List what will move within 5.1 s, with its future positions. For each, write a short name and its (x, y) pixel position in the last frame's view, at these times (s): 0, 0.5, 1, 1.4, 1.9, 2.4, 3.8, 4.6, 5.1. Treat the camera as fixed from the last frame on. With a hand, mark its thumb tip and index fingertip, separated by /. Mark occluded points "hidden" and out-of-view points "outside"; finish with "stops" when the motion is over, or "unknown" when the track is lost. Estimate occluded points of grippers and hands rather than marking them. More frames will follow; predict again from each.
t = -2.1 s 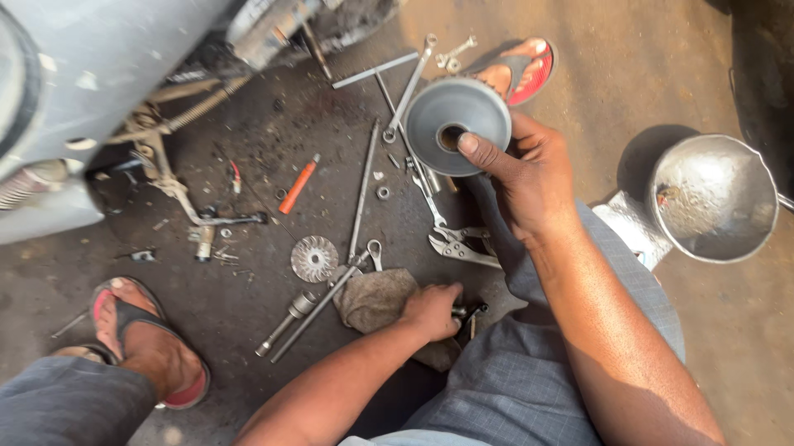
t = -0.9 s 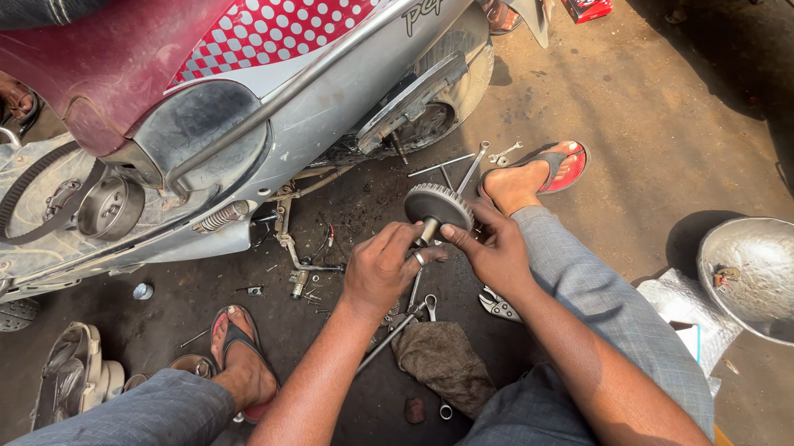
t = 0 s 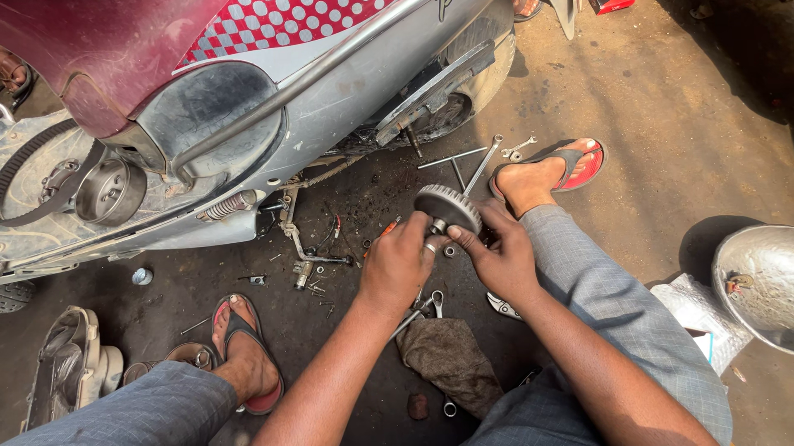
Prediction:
round metal variator pulley: (448, 209) (426, 231) (448, 245) (468, 253) (464, 241) (488, 260) (491, 268) (487, 261) (487, 260)
steel sleeve bushing: (438, 227) (426, 239) (450, 236) (473, 250) (468, 241) hidden (493, 269) hidden hidden
silver variator ramp plate: hidden hidden (448, 241) (468, 249) (463, 239) (486, 249) (570, 221) (484, 255) (484, 253)
left hand: (442, 240)/(424, 228) (423, 245)/(412, 206) (414, 254)/(428, 232) (436, 263)/(442, 249) (450, 270)/(453, 249) (478, 281)/(478, 244) (478, 300)/(476, 231) (480, 294)/(473, 224) (478, 294)/(472, 224)
right hand: (450, 232)/(460, 208) (445, 243)/(440, 222) (471, 264)/(458, 248) (491, 281)/(479, 268) (479, 289)/(476, 242) (494, 292)/(506, 253) (575, 259)/(590, 227) (495, 296)/(501, 263) (495, 291)/(501, 259)

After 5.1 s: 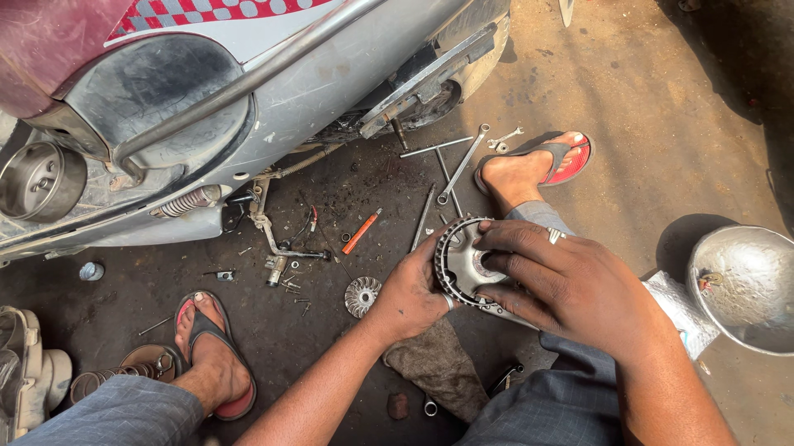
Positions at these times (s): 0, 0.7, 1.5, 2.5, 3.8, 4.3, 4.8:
round metal variator pulley: (478, 263) (461, 248) (459, 225) (357, 228) hidden hidden hidden
silver variator ramp plate: (480, 261) (466, 245) (459, 218) hidden hidden hidden hidden
left hand: (467, 299)/(462, 224) (455, 284)/(452, 220) (463, 272)/(447, 206) (343, 227)/(344, 218) (233, 179)/(236, 172) (229, 167)/(227, 157) (216, 167)/(227, 157)
right hand: (491, 303)/(498, 269) (484, 288)/(481, 250) (479, 248)/(477, 217) (370, 234)/(373, 215) (247, 162)/(242, 157) (251, 156)/(259, 138) (256, 149)/(269, 135)

